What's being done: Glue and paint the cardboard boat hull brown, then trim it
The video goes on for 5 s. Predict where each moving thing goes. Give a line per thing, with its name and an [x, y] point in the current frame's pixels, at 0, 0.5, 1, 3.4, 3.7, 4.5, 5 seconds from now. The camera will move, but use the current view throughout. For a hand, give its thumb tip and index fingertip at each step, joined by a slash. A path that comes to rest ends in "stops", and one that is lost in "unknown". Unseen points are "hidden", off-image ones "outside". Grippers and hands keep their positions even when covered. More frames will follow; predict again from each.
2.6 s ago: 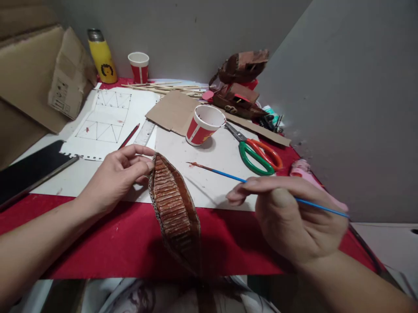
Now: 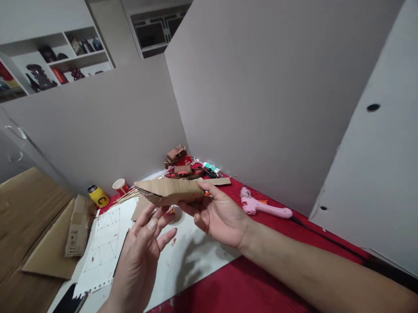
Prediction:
brown painted cardboard boat hull: [172, 190] [169, 204] [169, 203] [174, 226] [173, 218] [146, 214] [178, 244]
left hand: [156, 216]/[157, 201] [154, 208]/[157, 199] [155, 203]/[161, 198] [175, 248]/[160, 215] [162, 229]/[160, 203] [137, 196]/[156, 198] [165, 211]/[189, 217]
right hand: [193, 181]/[184, 187] [189, 190]/[183, 194] [188, 194]/[178, 196] unknown

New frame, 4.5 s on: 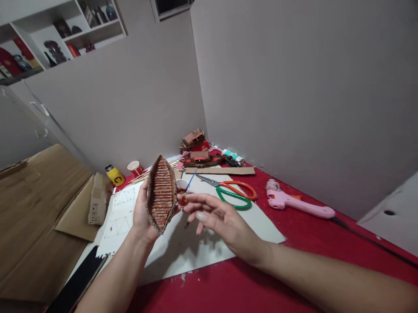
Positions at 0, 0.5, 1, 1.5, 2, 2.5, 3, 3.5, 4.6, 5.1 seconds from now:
brown painted cardboard boat hull: [161, 195] [194, 228] [176, 198] [176, 193] [183, 180] [196, 171] [204, 212] [200, 235] stops
blue paintbrush: [191, 180] [191, 180] [191, 180] [191, 180] [191, 180] [191, 180] [191, 180] [191, 180] [183, 176] [121, 163]
red paper cup of brown paint: [181, 189] [181, 189] [181, 189] [181, 189] [181, 189] [181, 189] [181, 189] [181, 189] [173, 188] [117, 175]
left hand: [153, 176]/[172, 180] [181, 194]/[207, 202] [154, 182]/[167, 175] [156, 188]/[157, 178] [162, 190]/[164, 178] [143, 181]/[150, 175] [135, 179]/[137, 176] [141, 178]/[140, 175] [181, 191]/[160, 169] [120, 173]/[104, 168]
right hand: [195, 212]/[185, 199] [221, 171]/[207, 171] [211, 182]/[202, 179] [187, 220]/[190, 192] [207, 189]/[205, 186] [215, 181]/[208, 181] [219, 219]/[210, 198] [225, 240]/[210, 205] [230, 227]/[216, 202] [231, 221]/[217, 202]

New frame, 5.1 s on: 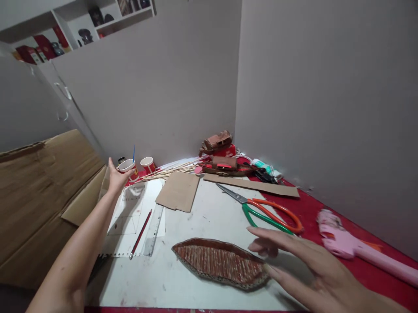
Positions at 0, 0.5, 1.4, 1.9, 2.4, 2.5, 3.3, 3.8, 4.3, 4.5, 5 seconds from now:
blue paintbrush: [134, 156] [132, 159] [128, 164] stops
model boat with canopy, red trim and paddle: [225, 166] [225, 166] [224, 163] [229, 149] [229, 184] [225, 191] [214, 214] [212, 211] [214, 209] [215, 204] [234, 160]
left hand: [131, 166]/[116, 158] [130, 170]/[125, 167] [136, 179]/[113, 168] [136, 179]/[110, 169] [138, 177]/[119, 169] [148, 180]/[135, 168] [187, 208]/[193, 181] [185, 208]/[193, 187] [184, 206]/[188, 187] [179, 185]/[181, 180] [177, 191]/[178, 189]

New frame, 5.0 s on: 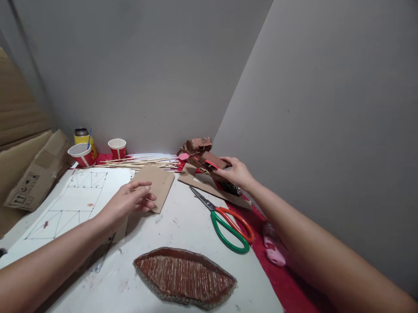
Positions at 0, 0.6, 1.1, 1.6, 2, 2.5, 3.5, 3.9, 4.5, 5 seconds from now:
green and orange scissors: [224, 221] [224, 221] [224, 221] [224, 221] [224, 221] [224, 221] [224, 221] [224, 221] [224, 218] [290, 253]
left hand: [152, 187]/[151, 185] [156, 190]/[154, 186] [144, 206]/[141, 194] [137, 312]/[115, 223] [158, 294]/[136, 210] outside/[220, 301] unknown
right hand: [215, 164]/[217, 160] [210, 167]/[211, 161] [243, 275]/[245, 213] outside/[233, 231] [212, 312]/[216, 232] [238, 303]/[227, 246] [291, 241]/[285, 240] [283, 247]/[282, 245] [233, 232]/[218, 206] [282, 247]/[251, 227]

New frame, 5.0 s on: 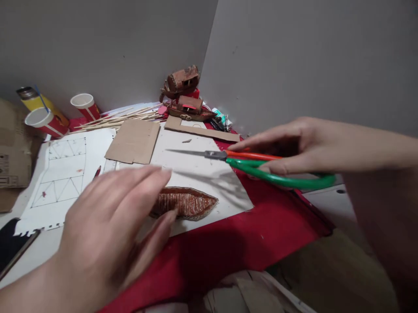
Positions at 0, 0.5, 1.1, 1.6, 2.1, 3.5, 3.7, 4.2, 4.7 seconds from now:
green and orange scissors: [258, 165] [216, 64] [251, 105] [216, 133] [207, 149] [214, 153] [211, 149] [226, 139] [220, 151]
left hand: [171, 212]/[179, 179] [188, 138]/[177, 170] [222, 164]/[214, 191] [162, 183]/[169, 177] [160, 198]/[166, 187] [165, 193]/[170, 187] [162, 190]/[165, 181] [148, 201]/[150, 210] [170, 240]/[176, 237]

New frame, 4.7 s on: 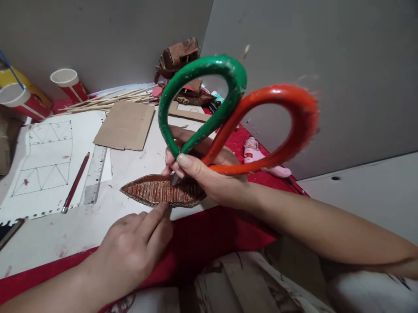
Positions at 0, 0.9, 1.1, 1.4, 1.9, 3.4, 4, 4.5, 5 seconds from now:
green and orange scissors: [219, 132] [253, 115] [256, 121] [224, 124] [243, 135] [291, 151] [253, 151] [239, 119] [182, 130]
left hand: [162, 229]/[169, 225] [164, 219]/[168, 217] [163, 219]/[168, 217] [162, 219]/[168, 217] [164, 215]/[168, 217] [164, 213]/[170, 214] [166, 213]/[171, 215] [154, 226]/[163, 218] [139, 188]/[143, 176]
right hand: [175, 156]/[160, 152] [199, 143]/[184, 132] [203, 146]/[183, 107] [183, 152]/[170, 128] [193, 159]/[183, 155] [216, 166]/[202, 131] [196, 170]/[180, 155] [182, 146]/[168, 123] [143, 151]/[134, 142]

